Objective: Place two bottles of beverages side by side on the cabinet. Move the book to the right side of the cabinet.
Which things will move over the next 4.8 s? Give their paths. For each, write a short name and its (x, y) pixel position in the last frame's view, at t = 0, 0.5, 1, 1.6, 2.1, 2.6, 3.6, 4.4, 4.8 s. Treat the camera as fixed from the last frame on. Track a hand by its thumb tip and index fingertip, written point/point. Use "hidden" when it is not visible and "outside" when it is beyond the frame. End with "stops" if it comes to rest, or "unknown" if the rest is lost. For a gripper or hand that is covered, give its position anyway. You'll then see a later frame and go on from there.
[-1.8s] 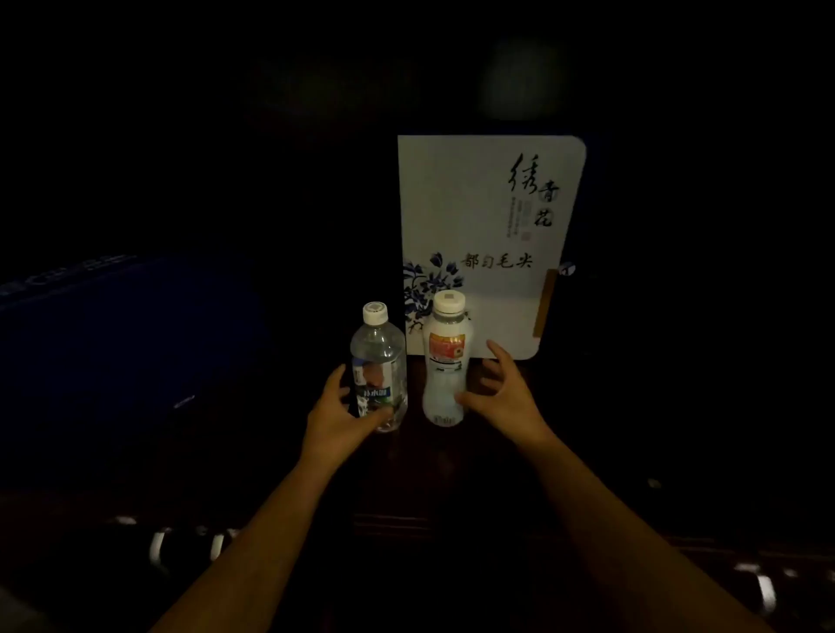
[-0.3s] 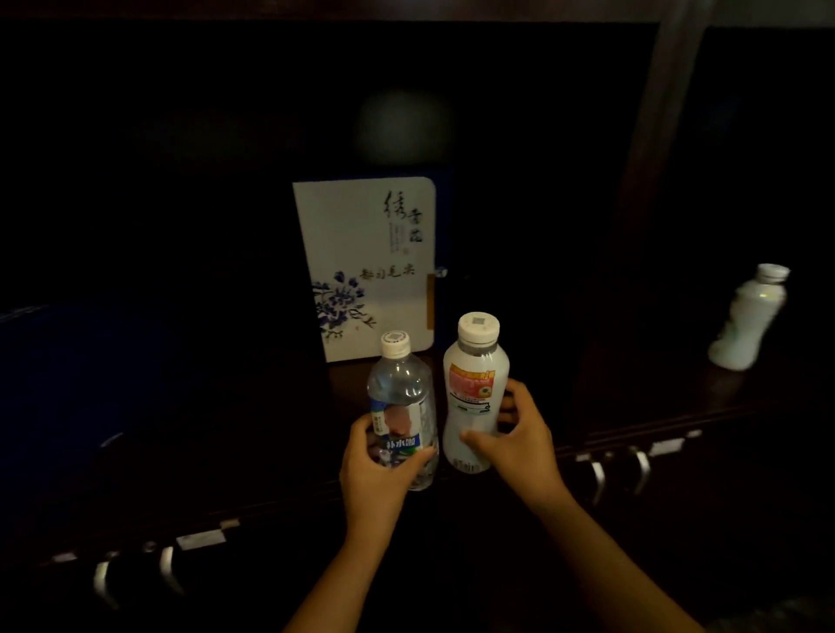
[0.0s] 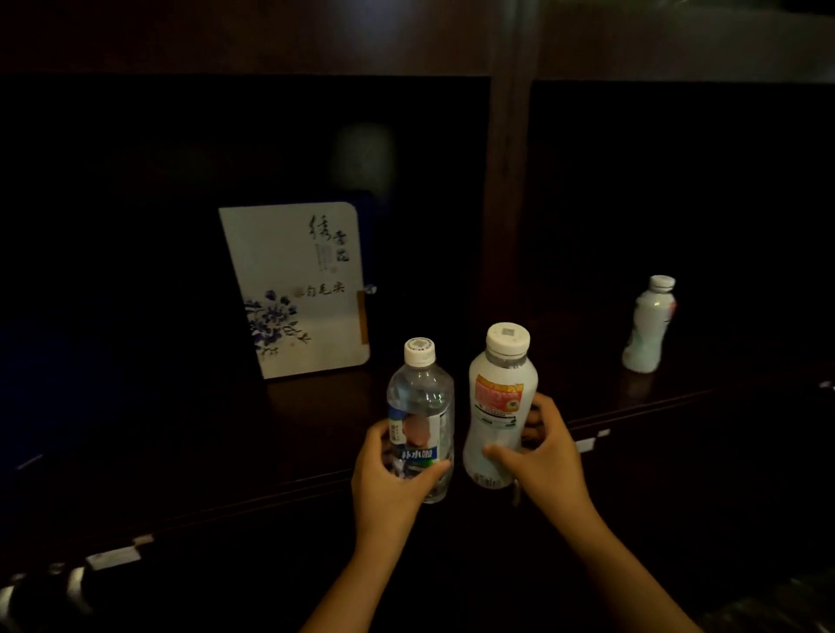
clear drink bottle with blue label: (420, 420) (605, 369) (590, 342) (573, 346) stops
white drink bottle: (500, 406) (690, 353) (654, 326) (620, 332) (622, 332) (623, 333) (623, 333) hidden hidden
left hand: (450, 466)/(404, 424) (640, 404)/(587, 374) (616, 363)/(574, 350) (598, 362)/(559, 352) (598, 364)/(559, 351) (609, 374)/(558, 353) (336, 392)/(303, 359) (269, 295)/(243, 278) (272, 270)/(238, 253)
right hand: (482, 450)/(509, 398) (670, 388)/(694, 347) (635, 353)/(656, 324) (615, 357)/(623, 331) (615, 357)/(625, 331) (641, 364)/(652, 336) (409, 369)/(416, 326) (360, 283)/(384, 252) (347, 259)/(377, 229)

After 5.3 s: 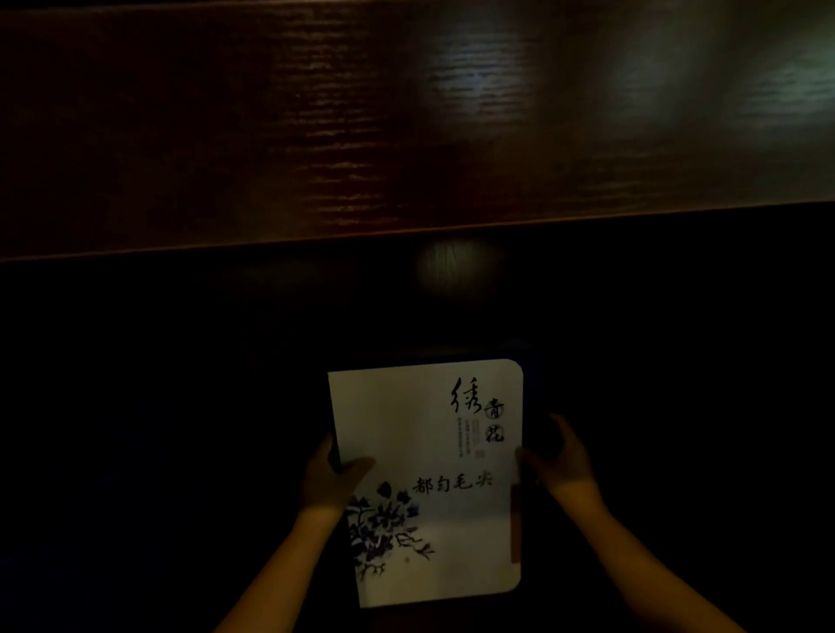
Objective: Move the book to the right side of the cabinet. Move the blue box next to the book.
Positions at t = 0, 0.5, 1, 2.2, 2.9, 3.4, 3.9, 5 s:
white book-style tea box with blue flowers: (433, 480) (434, 516) (439, 579) outside outside outside stops
left hand: (374, 460)/(346, 431) (352, 494)/(328, 458) (329, 563)/(310, 504) outside/(272, 575) outside/(266, 586) outside outside outside
right hand: (514, 451)/(544, 415) (530, 481)/(568, 436) (569, 548)/(608, 488) (605, 630)/(643, 551) outside/(662, 553) outside outside outside

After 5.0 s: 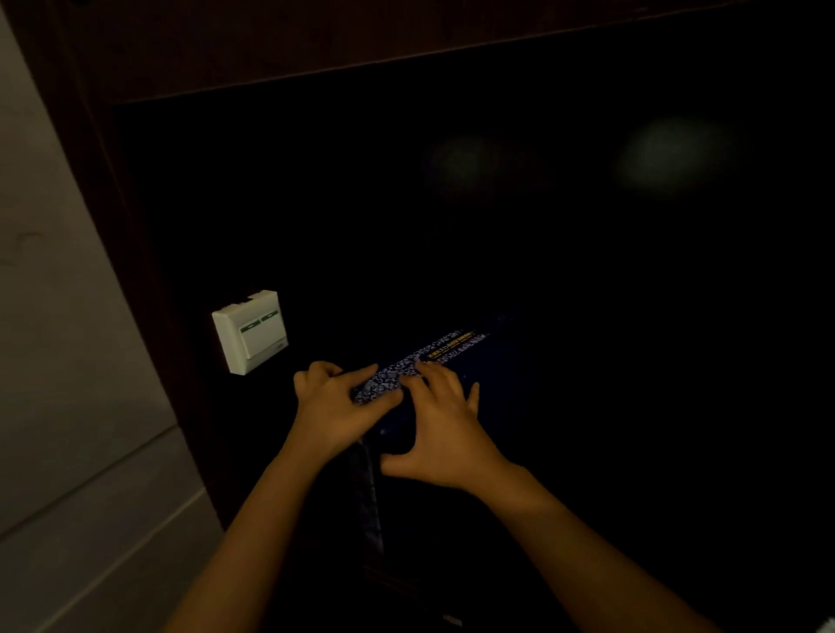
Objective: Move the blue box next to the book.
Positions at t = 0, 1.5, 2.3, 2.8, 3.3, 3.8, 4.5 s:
dark blue patterned box: (437, 424) (558, 432) (532, 448) (528, 453) (532, 454) (569, 473) (576, 486)
left hand: (399, 390)/(374, 358) (498, 405)/(521, 331) (496, 425)/(501, 348) (508, 420)/(501, 349) (454, 414)/(438, 348) (481, 431)/(464, 361) (484, 443)/(465, 368)
right hand: (374, 462)/(397, 375) (649, 489)/(635, 380) (601, 447)/(625, 365) (611, 436)/(639, 368) (635, 448)/(655, 374) (684, 472)/(703, 394) (695, 479)/(711, 400)

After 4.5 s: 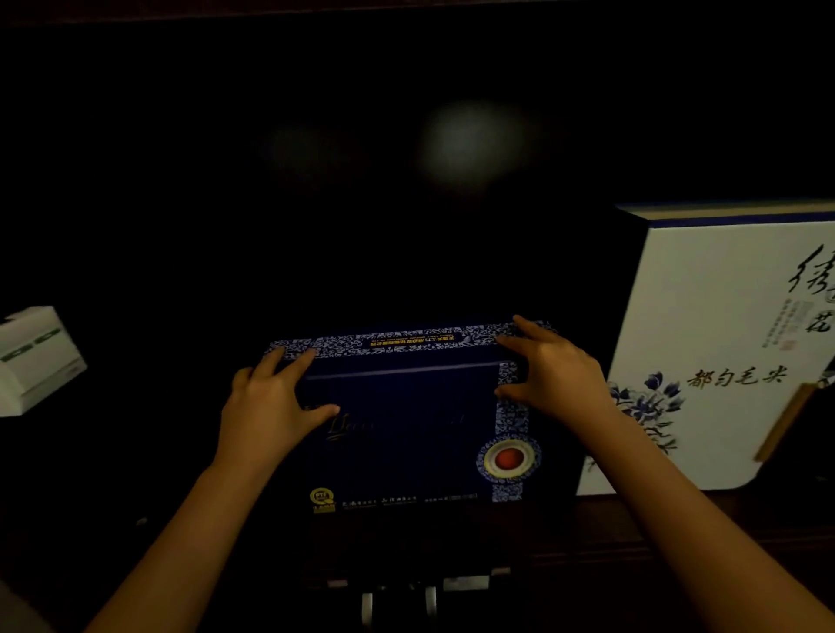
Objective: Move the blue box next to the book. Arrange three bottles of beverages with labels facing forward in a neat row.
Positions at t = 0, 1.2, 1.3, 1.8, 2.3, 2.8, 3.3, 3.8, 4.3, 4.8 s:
left hand: (334, 410)/(304, 346) (460, 409)/(426, 346) (556, 429)/(521, 362) outside outside outside outside outside outside outside
right hand: (496, 388)/(498, 327) (599, 404)/(594, 350) (692, 430)/(677, 379) outside outside outside outside outside outside outside

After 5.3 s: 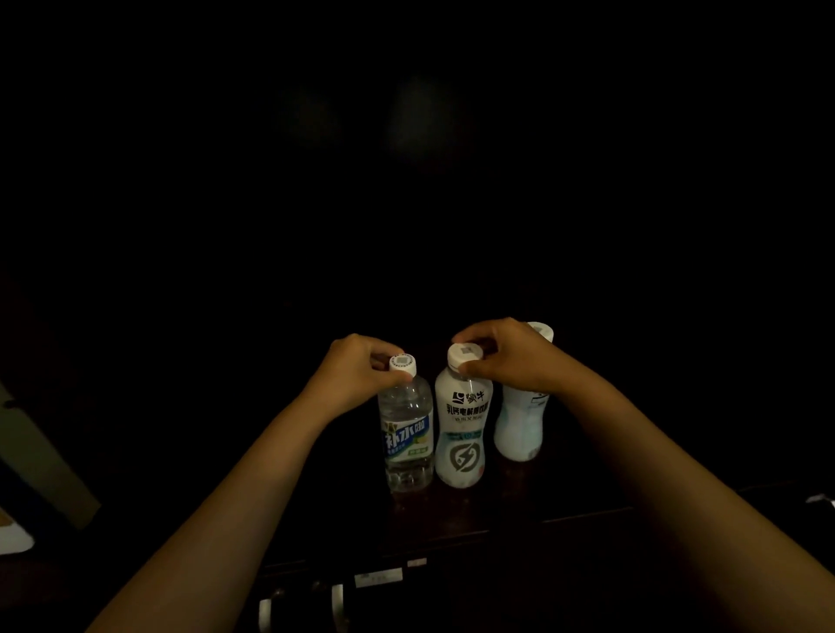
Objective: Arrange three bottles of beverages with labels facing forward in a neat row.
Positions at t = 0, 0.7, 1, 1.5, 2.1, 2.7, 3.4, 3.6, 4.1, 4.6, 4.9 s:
white drink bottle: (524, 401) (527, 392) (527, 393) (520, 397) (530, 399) (528, 407) (521, 408) (515, 411) stops
left hand: (407, 373)/(407, 351) (391, 377)/(393, 354) (340, 437)/(320, 412) (362, 466)/(335, 433) stops
right hand: (457, 369)/(449, 343) (519, 336)/(535, 326) (527, 335)/(546, 340) (521, 347)/(511, 320) (527, 354)/(527, 331) (525, 364)/(520, 338) (525, 460)/(525, 419) (520, 461)/(518, 419) stops

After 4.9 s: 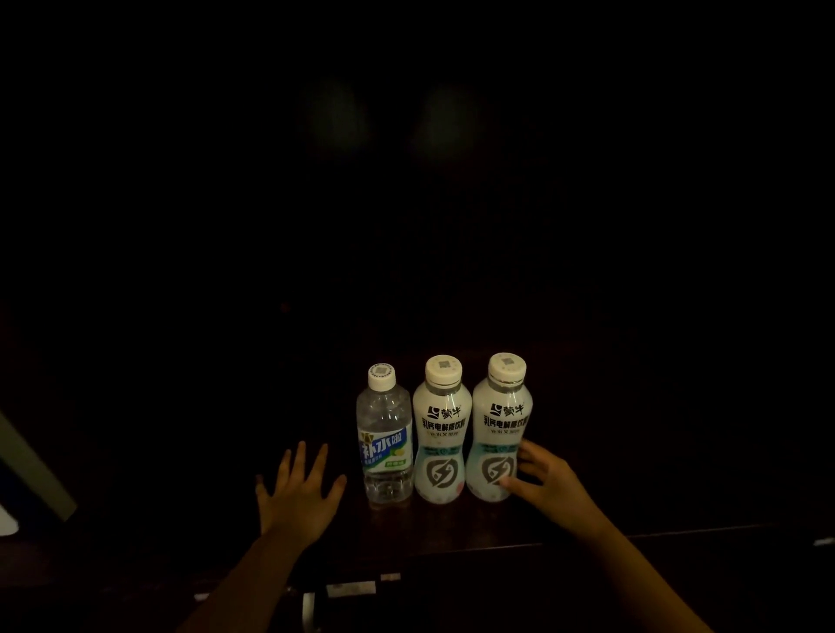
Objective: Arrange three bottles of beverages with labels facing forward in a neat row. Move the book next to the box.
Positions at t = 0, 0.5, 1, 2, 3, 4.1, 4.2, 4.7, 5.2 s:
left hand: (343, 472)/(320, 439) (350, 446)/(327, 415) (201, 486)/(178, 380) outside outside outside outside outside outside
right hand: (498, 484)/(500, 438) (507, 468)/(513, 420) (429, 493)/(461, 396) outside outside outside outside outside outside

